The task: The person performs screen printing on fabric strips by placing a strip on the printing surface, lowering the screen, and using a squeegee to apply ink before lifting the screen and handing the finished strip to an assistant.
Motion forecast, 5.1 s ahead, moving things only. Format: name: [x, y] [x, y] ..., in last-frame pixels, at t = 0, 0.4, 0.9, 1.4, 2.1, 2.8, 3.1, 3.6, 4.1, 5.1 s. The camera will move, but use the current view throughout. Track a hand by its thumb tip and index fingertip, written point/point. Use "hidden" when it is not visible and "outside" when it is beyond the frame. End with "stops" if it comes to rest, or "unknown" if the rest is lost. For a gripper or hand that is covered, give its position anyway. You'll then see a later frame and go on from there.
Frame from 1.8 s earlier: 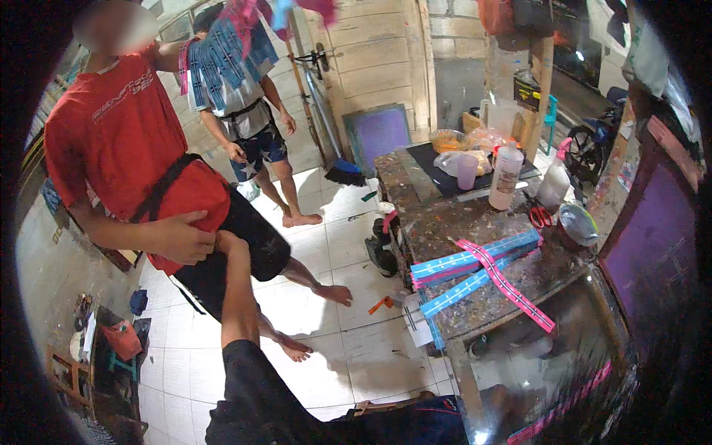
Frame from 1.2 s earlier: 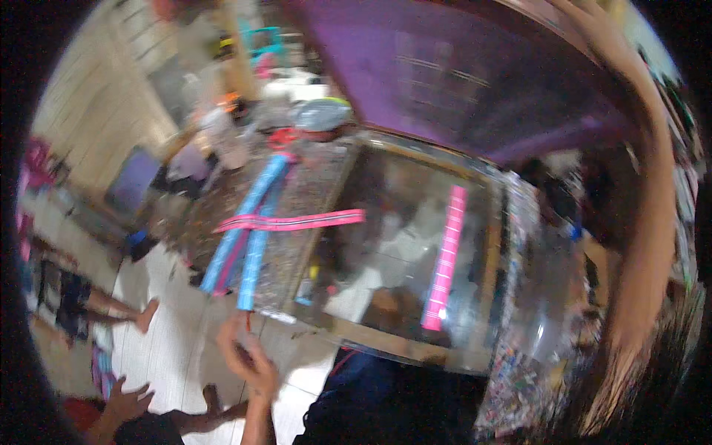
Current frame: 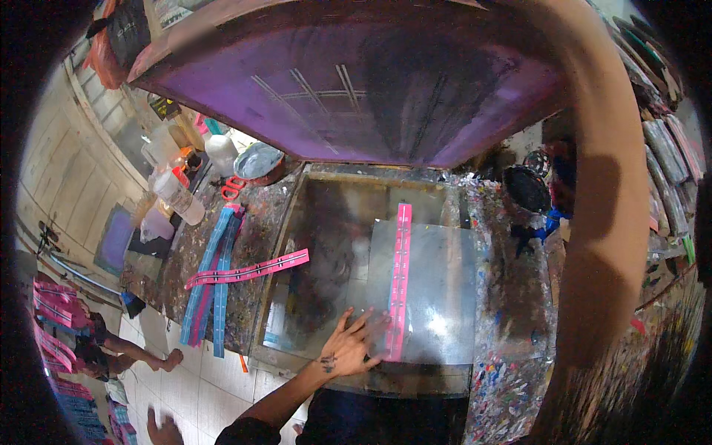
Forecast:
red-framed purple printing screen: [356, 89] [360, 91] [356, 98] [361, 98] [346, 90] [366, 276] [363, 280] [360, 280] [365, 278] [338, 126]
small squeegee: hidden hidden hidden hidden hidden [362, 336] [398, 357] [406, 186] [386, 369] hidden
clear plastic sheet: [423, 291] [425, 291] [424, 292] [425, 291] [418, 300] [526, 300] stops
left hand: [383, 357]/[389, 321] [386, 353]/[392, 319] [387, 355]/[394, 320] [387, 352]/[390, 321] [362, 330]/[359, 303] [308, 371]/[300, 352] [335, 391]/[323, 373] [327, 394]/[323, 379] [335, 389]/[323, 374] [374, 292]/[362, 290]
right hand: outside outside outside outside outside [364, 353]/[371, 339] [411, 364]/[407, 357] [412, 197]/[410, 178] [390, 382]/[396, 370] [408, 20]/[403, 13]

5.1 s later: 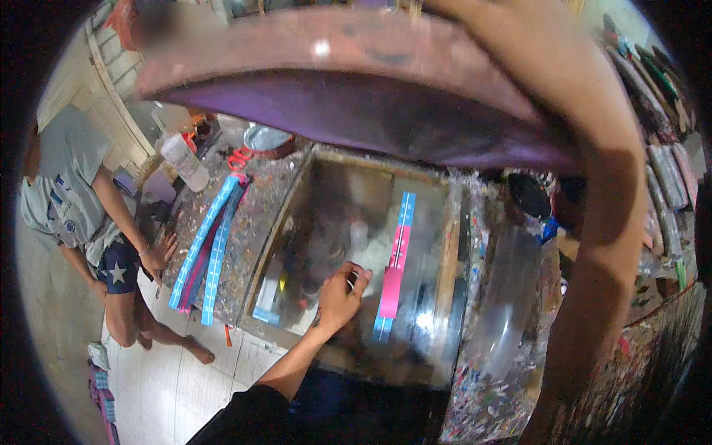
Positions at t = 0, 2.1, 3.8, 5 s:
red-framed purple printing screen: [367, 100] [392, 70] [382, 81] [351, 256]
clear plastic sheet: [506, 300] [419, 281] [437, 281] [514, 286]
left hand: [372, 273]/[360, 270] [376, 334]/[386, 300] [429, 339]/[431, 310] [310, 370]/[310, 351]
right hand: [446, 16]/[440, 9] outside outside [409, 205]/[410, 195]

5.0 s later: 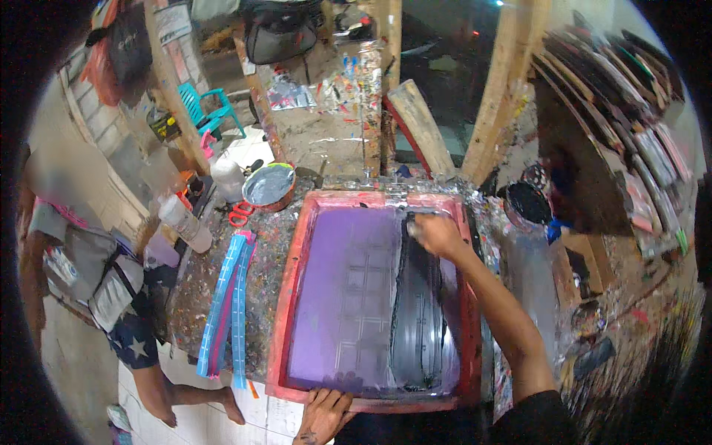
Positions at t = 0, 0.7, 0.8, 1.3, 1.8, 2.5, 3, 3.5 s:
red-framed purple printing screen: [373, 298] [381, 299] [387, 302] [368, 298] [401, 145] [370, 97] hidden hidden
small squeegee: [412, 224] [415, 376] [416, 387] [469, 290] [436, 35] hidden hidden hidden
blue patterned strip: [420, 298] [420, 298] [420, 298] [420, 298] [429, 295] [91, 289] [101, 412] [101, 412]
pair of blue patterned strips: [238, 317] [238, 317] [238, 317] [238, 317] [238, 317] [238, 317] [238, 317] [243, 298]
left hand: [355, 414]/[350, 397] [354, 412]/[352, 395] [355, 411]/[351, 395] [336, 364]/[323, 358] [405, 371]/[414, 361] [33, 215]/[39, 213] [45, 309]/[46, 317] [233, 337]/[227, 328]
right hand: [419, 237]/[418, 227] [432, 383]/[428, 375] [430, 395]/[428, 385] [436, 305]/[487, 292] [473, 49]/[477, 57] [460, 4]/[466, 10] unknown

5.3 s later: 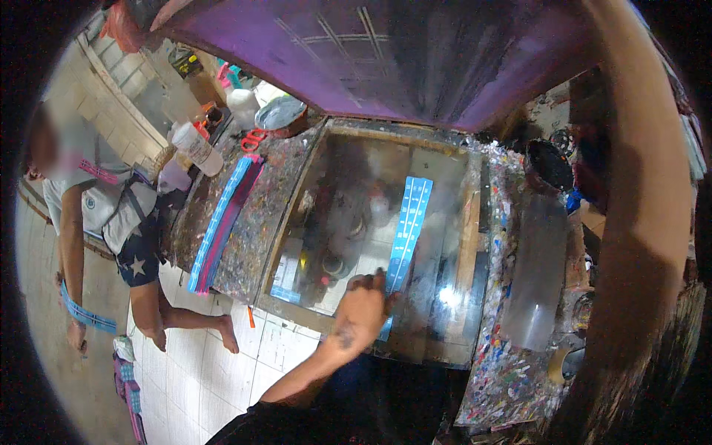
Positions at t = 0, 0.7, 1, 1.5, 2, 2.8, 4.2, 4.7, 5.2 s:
red-framed purple printing screen: [384, 50] [367, 40] [364, 35] [364, 33] [364, 34] [372, 38] [316, 48] [336, 42] [356, 37]
clear plastic sheet: [536, 273] [536, 273] [427, 250] [425, 246] [424, 246] [426, 247] [361, 266] stops
pair of blue patterned strips: [405, 250] [391, 259] [396, 257] [402, 258] [402, 257] [404, 256] [349, 291] [359, 305] [387, 277]
left hand: [400, 302]/[392, 290] [380, 306]/[390, 278] [382, 304]/[390, 274] [386, 307]/[394, 274] [386, 306]/[395, 272] [381, 302]/[392, 274] [338, 329]/[330, 314] [360, 321]/[362, 291] [396, 292]/[395, 258]

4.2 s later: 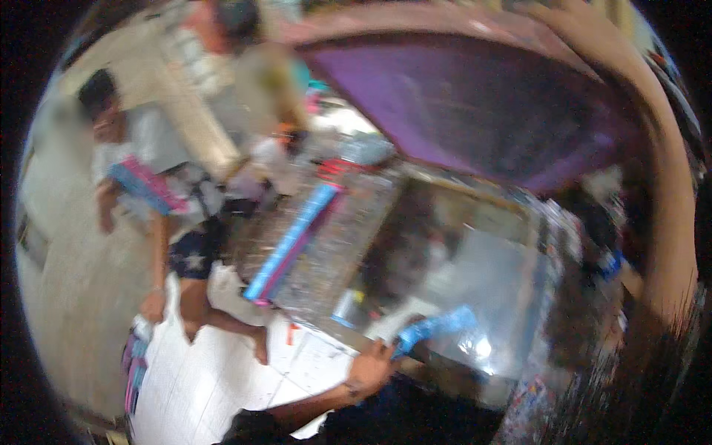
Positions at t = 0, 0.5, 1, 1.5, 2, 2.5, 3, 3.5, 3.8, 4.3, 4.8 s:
red-framed purple printing screen: [467, 106] [484, 105] [499, 105] [519, 116] [522, 104] [491, 102] [507, 91] [518, 112] [516, 110] [516, 109] [510, 113]
clear plastic sheet: [489, 300] [489, 300] [489, 300] [521, 304] [521, 308] [506, 308] stops
pair of blue patterned strips: [428, 328] [439, 343] [464, 323] [486, 316] [506, 292] [473, 313] [473, 313] [487, 303] stops
left hand: [401, 361]/[397, 345] [428, 358]/[441, 330] [464, 338]/[471, 308] [458, 345]/[470, 318] [471, 355]/[487, 331] [316, 286]/[290, 261] [349, 217]/[332, 186] [449, 347]/[464, 321] [465, 343]/[475, 315] [449, 344]/[465, 318] [452, 336]/[469, 311]

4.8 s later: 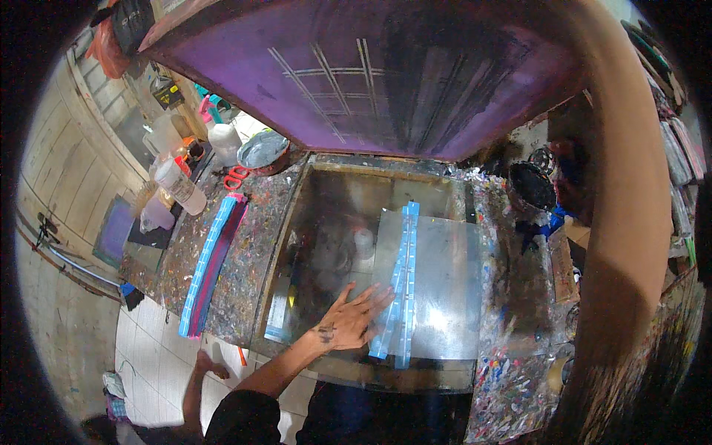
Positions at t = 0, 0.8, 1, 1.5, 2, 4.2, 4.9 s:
red-framed purple printing screen: [367, 78] [367, 74] [368, 76] [370, 71] [373, 72] [379, 59] [355, 274]
clear plastic sheet: [428, 286] [430, 284] [431, 285] [426, 286] hidden [448, 287] [521, 301]
pair of blue patterned strips: [403, 285] [401, 273] [404, 280] [404, 276] hidden [415, 262] hidden
left hand: [381, 327]/[390, 296] [391, 346]/[382, 315] [378, 342]/[385, 312] [379, 342]/[392, 312] unknown
right hand: outside outside outside outside outside outside [395, 364]/[397, 346]

